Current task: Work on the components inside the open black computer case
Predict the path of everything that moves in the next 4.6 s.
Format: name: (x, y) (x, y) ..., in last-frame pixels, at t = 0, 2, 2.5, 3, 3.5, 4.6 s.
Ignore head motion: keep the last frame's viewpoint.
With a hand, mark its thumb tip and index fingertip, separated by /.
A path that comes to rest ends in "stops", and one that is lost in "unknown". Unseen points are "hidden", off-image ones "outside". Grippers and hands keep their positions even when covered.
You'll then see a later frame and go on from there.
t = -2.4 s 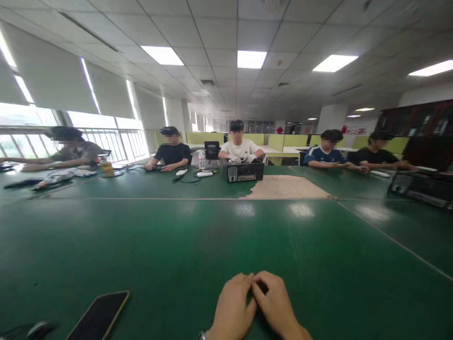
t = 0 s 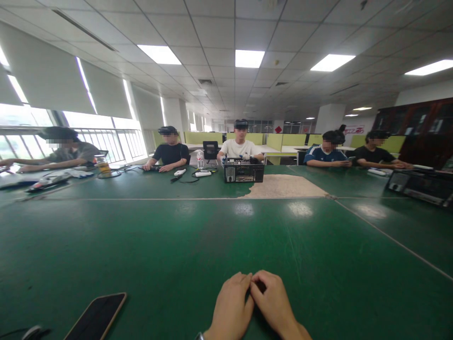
black computer case with teal fan: hidden (375, 245) (276, 292) (273, 285) (272, 283) (274, 289)
left hand: (249, 296)/(253, 276) (242, 275)/(246, 262) (281, 222)/(281, 223) (263, 278)/(263, 275) unknown
right hand: (254, 282)/(251, 290) (356, 228)/(366, 234) (275, 280)/(284, 291) (283, 282)/(278, 274) (285, 280)/(281, 269) (290, 277)/(285, 268)

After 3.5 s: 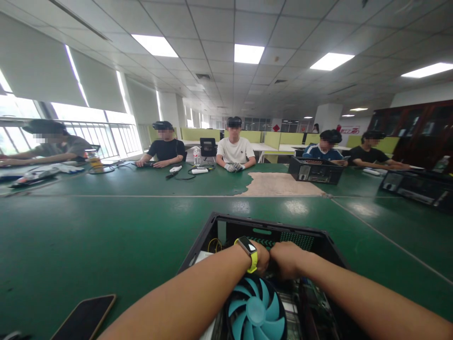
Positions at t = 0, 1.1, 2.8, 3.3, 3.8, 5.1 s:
black computer case with teal fan: (268, 283) (269, 290) (269, 287) (266, 291) (263, 253) (240, 170)
right hand: (281, 280)/(277, 269) (286, 278)/(281, 268) (291, 285)/(281, 272) (281, 292)/(280, 282) (276, 257)/(267, 231) (260, 292)/(270, 309)

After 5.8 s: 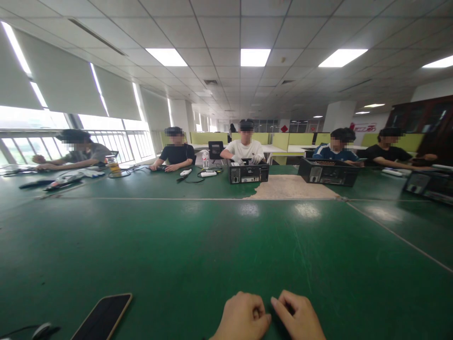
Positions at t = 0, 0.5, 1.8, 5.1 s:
left hand: (266, 318)/(264, 325) (266, 318)/(264, 327) (272, 315)/(268, 323) outside/(283, 283)
right hand: (273, 299)/(285, 318) (274, 300)/(285, 317) (275, 296)/(286, 315) (275, 339)/(296, 289)

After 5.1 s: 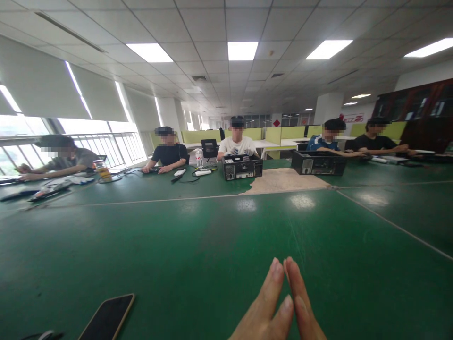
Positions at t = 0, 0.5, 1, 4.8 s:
left hand: outside/(276, 267) (282, 330)/(284, 277) outside/(282, 270) (284, 217)/(279, 217)
right hand: (272, 317)/(288, 271) (288, 314)/(282, 272) (269, 305)/(278, 250) (272, 268)/(265, 267)

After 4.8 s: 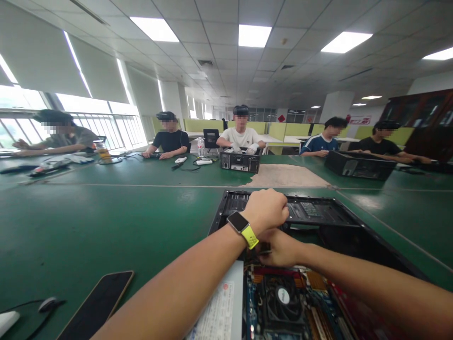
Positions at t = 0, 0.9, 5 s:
black computer case with red card and black fan: (304, 269) (317, 279) (304, 265)
left hand: (286, 210)/(280, 210) (285, 262)/(282, 256) unknown
right hand: (268, 257)/(262, 256) (301, 251)/(304, 260) (298, 271)/(293, 258)

